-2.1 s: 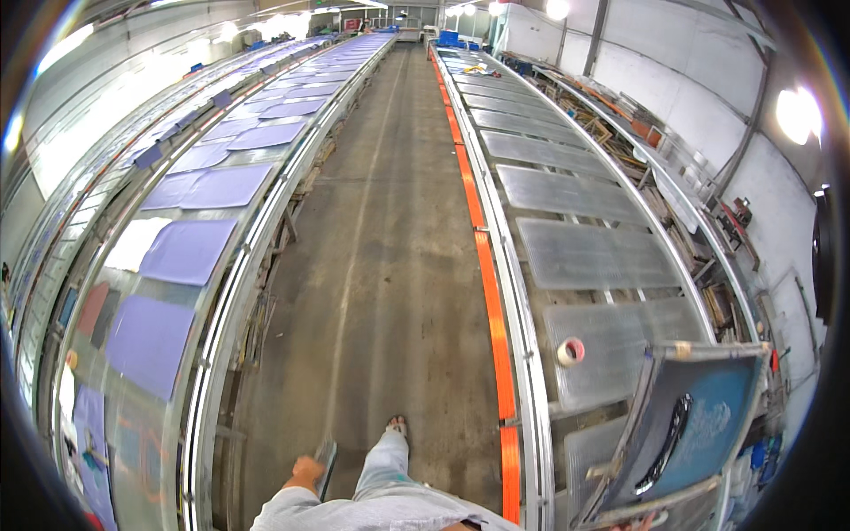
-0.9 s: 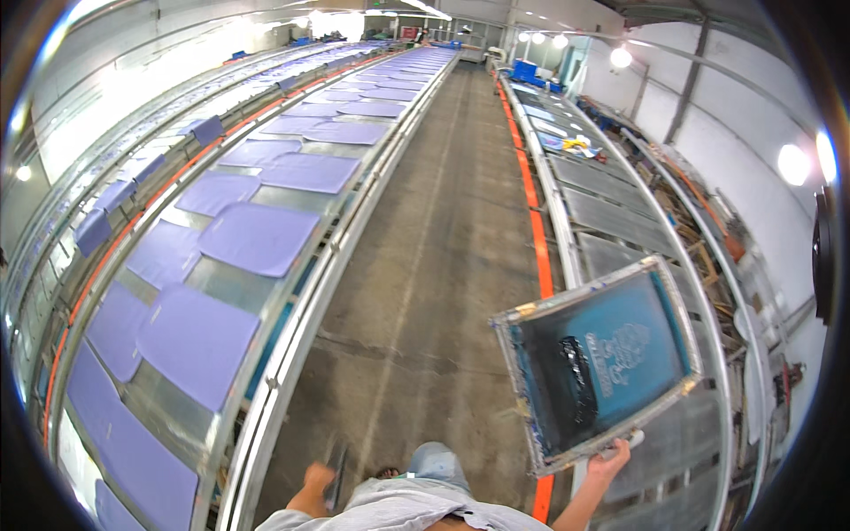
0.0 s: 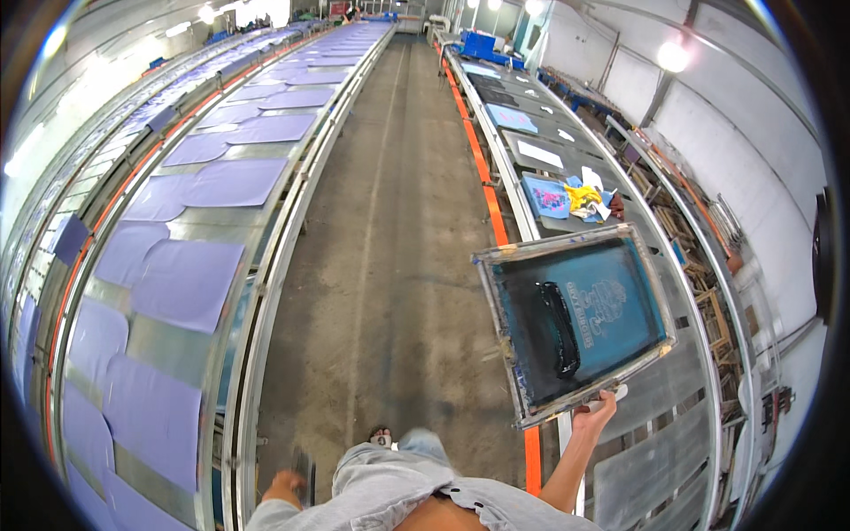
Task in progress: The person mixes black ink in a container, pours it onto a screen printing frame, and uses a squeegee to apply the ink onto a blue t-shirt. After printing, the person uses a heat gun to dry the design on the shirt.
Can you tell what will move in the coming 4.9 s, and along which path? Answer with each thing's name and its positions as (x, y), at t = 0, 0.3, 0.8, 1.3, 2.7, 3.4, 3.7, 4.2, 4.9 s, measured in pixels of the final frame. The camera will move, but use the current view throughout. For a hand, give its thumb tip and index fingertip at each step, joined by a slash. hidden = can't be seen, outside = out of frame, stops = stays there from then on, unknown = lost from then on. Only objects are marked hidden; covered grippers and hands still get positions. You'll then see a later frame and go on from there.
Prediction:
metal screen printing frame with blue mesh: (578, 323) (573, 240) (534, 138) (508, 111) (488, 88) (481, 90) stops
wooden squeegee with green blade: (305, 478) (316, 289) (354, 166) (379, 103) (471, 75) (465, 76) (467, 74) stops
left hand: (299, 491)/(295, 484) (313, 297)/(302, 295) (342, 272)/(335, 277) (378, 105)/(375, 108) (471, 72)/(471, 77) (465, 72)/(463, 77) (466, 71)/(465, 75) stops
right hand: (604, 395)/(604, 387) (590, 294)/(592, 294) (538, 165)/(538, 166) (512, 123)/(511, 124) (495, 87)/(496, 90) (488, 90)/(489, 93) stops

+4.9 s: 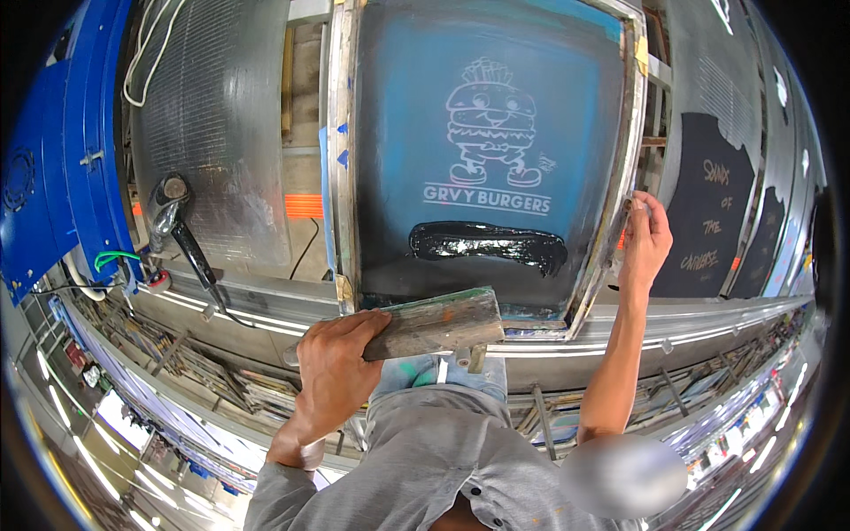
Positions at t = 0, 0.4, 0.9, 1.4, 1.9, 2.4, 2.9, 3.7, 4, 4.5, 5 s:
metal screen printing frame with blue mesh: (485, 157) (480, 157) (480, 157) (480, 157) (485, 152) (478, 152) (475, 142) (496, 142) (496, 142) (496, 142) (471, 141)
wooden squeegee with green blade: (401, 332) (394, 344) (405, 350) (403, 351) (409, 344) (492, 273) (490, 257) (487, 271) (487, 271) (488, 271) (487, 252)
left hand: (370, 344)/(383, 317) (362, 362)/(373, 328) (373, 368)/(383, 335) (374, 369)/(384, 337) (375, 363)/(389, 330) (478, 292)/(497, 264) (465, 268)/(493, 240) (486, 294)/(495, 259) (490, 293)/(496, 259) (485, 289)/(496, 255) (463, 269)/(488, 241)
right hand: (637, 201)/(635, 192) (488, 238)/(489, 198) (444, 247)/(457, 200) (445, 245)/(456, 199) (638, 201)/(644, 187) (633, 189)/(627, 188) (630, 183)/(624, 181) (476, 183)/(465, 129) (476, 188)/(462, 134) (567, 143)/(573, 107) (626, 176)/(621, 181)

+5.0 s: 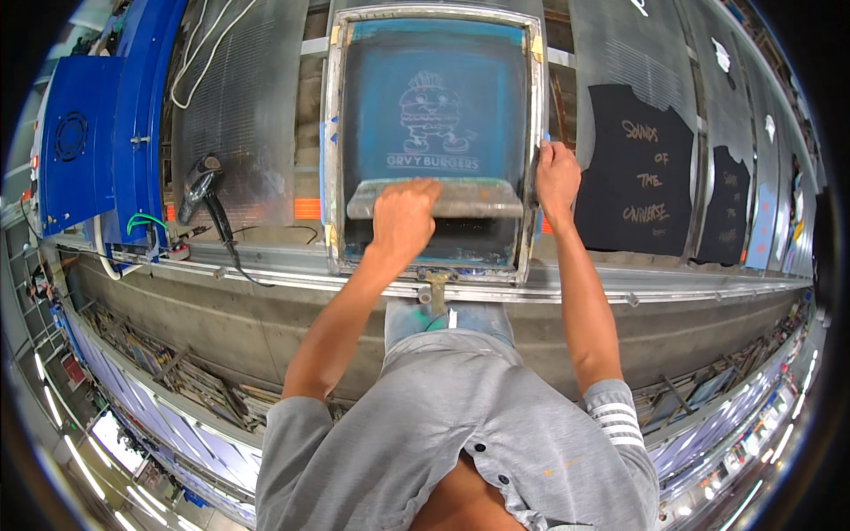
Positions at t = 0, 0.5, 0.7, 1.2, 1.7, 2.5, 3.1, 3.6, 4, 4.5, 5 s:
wooden squeegee with green blade: (436, 199) (436, 212) (438, 228) (440, 150) (435, 69) (430, 150) (434, 119) (428, 179) (437, 62) (430, 202) (434, 214)
left hand: (418, 213)/(435, 191) (424, 225)/(435, 210) (427, 247)/(442, 219) (428, 154)/(443, 139) (392, 73)/(404, 66) (382, 150)/(397, 140) (385, 124)/(400, 111) (376, 180)/(394, 167) (386, 63)/(399, 55) (383, 211)/(399, 195) (411, 223)/(423, 207)
right hand: (548, 142)/(549, 150) (546, 142)/(548, 146) (548, 144)/(550, 148) (490, 154)/(496, 142) (496, 75)/(491, 69) (494, 156)/(492, 150) (494, 124)/(487, 117) (488, 181)/(485, 177) (489, 66)/(486, 55) (486, 206)/(484, 207) (551, 155)/(565, 144)

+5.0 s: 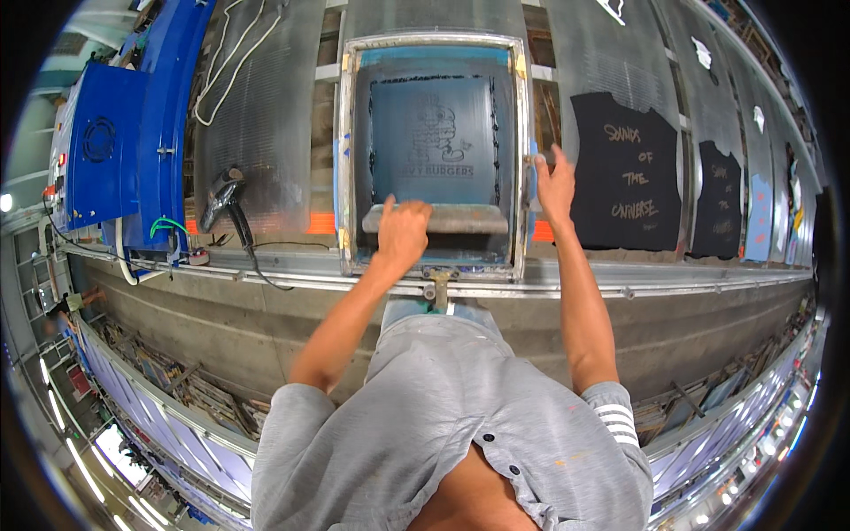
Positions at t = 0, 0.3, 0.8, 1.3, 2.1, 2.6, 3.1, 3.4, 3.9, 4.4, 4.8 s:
metal screen printing frame with blue mesh: (434, 153) (435, 155) (439, 152) (454, 144) (608, 177) (622, 178) (634, 180) stops
wooden squeegee with green blade: (436, 219) (429, 177) (426, 125) (450, 233) (631, 256) (628, 276) stops
black hair dryer (heat gun): (223, 195) (223, 195) (223, 195) (223, 195) (223, 195) (223, 195) (223, 195) (225, 202) (471, 187) (516, 214) (498, 167)
left hand: (415, 228)/(425, 214) (405, 182)/(420, 171) (403, 131)/(418, 117) (424, 256)/(439, 226) (626, 272)/(629, 254) (623, 299)/(627, 276) (277, 224)/(250, 238) (256, 237)/(252, 245) (467, 312)/(453, 288) (375, 167)/(352, 148) (392, 185)/(365, 161)
right hand: (538, 160)/(551, 150) (540, 168)/(538, 162) (549, 163)/(547, 159) (549, 166)/(549, 140) (678, 207)/(675, 202) (691, 239)/(700, 237) (565, 338)/(564, 338) (535, 310)/(538, 303) (458, 249)/(454, 242) (512, 311)/(514, 284) (524, 272)/(530, 236)

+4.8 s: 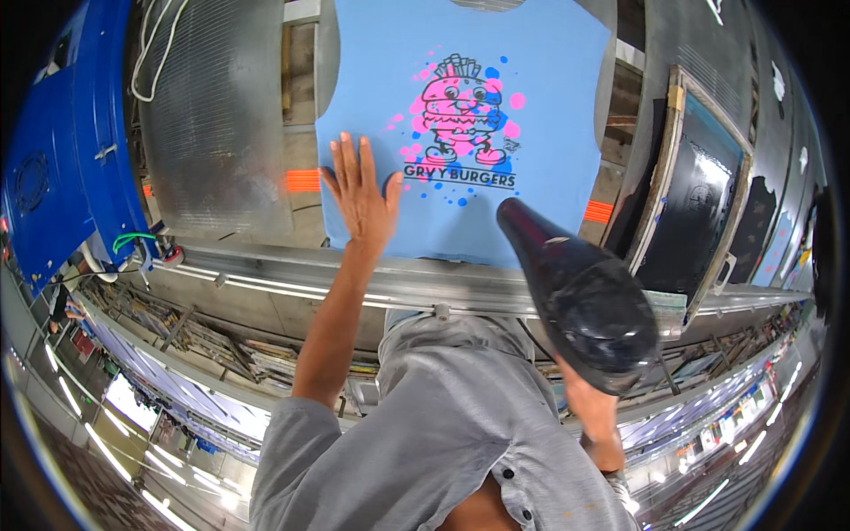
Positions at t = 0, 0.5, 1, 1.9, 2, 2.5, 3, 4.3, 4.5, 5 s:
black hair dryer (heat gun): (582, 299) (522, 324) (522, 307) (556, 297) (563, 294) (546, 294) (518, 303) (568, 282) (565, 280) (533, 281)
left hand: (399, 172)/(363, 139) (401, 178)/(364, 149) (399, 179)/(361, 149) (384, 120)/(349, 91) (383, 121)/(346, 92) (365, 120)/(342, 94) (364, 123)/(339, 98) (387, 111)/(357, 84) (385, 108)/(362, 79) (378, 110)/(360, 82)
right hand: (557, 350)/(575, 311) (502, 368)/(518, 329) (502, 348)/(517, 308) (515, 342)/(539, 294) (521, 338)/(545, 295) (504, 342)/(522, 293) (494, 352)/(509, 307) (537, 319)/(554, 284) (536, 314)/(553, 279) (510, 323)/(527, 278)

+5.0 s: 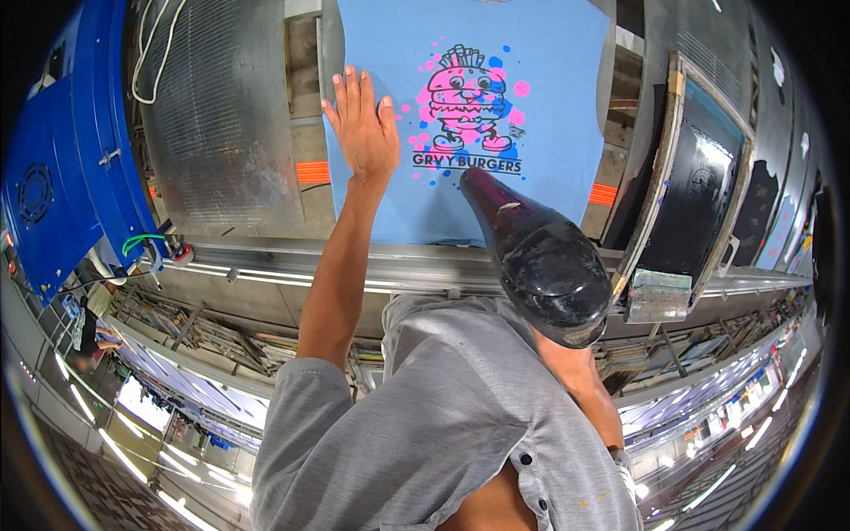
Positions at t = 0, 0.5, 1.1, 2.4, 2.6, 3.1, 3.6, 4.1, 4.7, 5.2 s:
black hair dryer (heat gun): (545, 262) (555, 235) (555, 201) (623, 184) (616, 184) (600, 203) (585, 198) (595, 167) (605, 169) (586, 230)
left hand: (384, 100)/(364, 73) (384, 99)/(366, 73) (379, 105)/(364, 77) (366, 108)/(355, 75) stops
right hand: (521, 305)/(536, 260) (532, 292)/(544, 255) (528, 250)/(531, 221) (584, 231)/(589, 216) (581, 232)/(586, 216) (570, 249)/(572, 221) (553, 248)/(553, 222) (556, 224)/(555, 199) (563, 222)/(567, 201) (556, 272)/(560, 245)

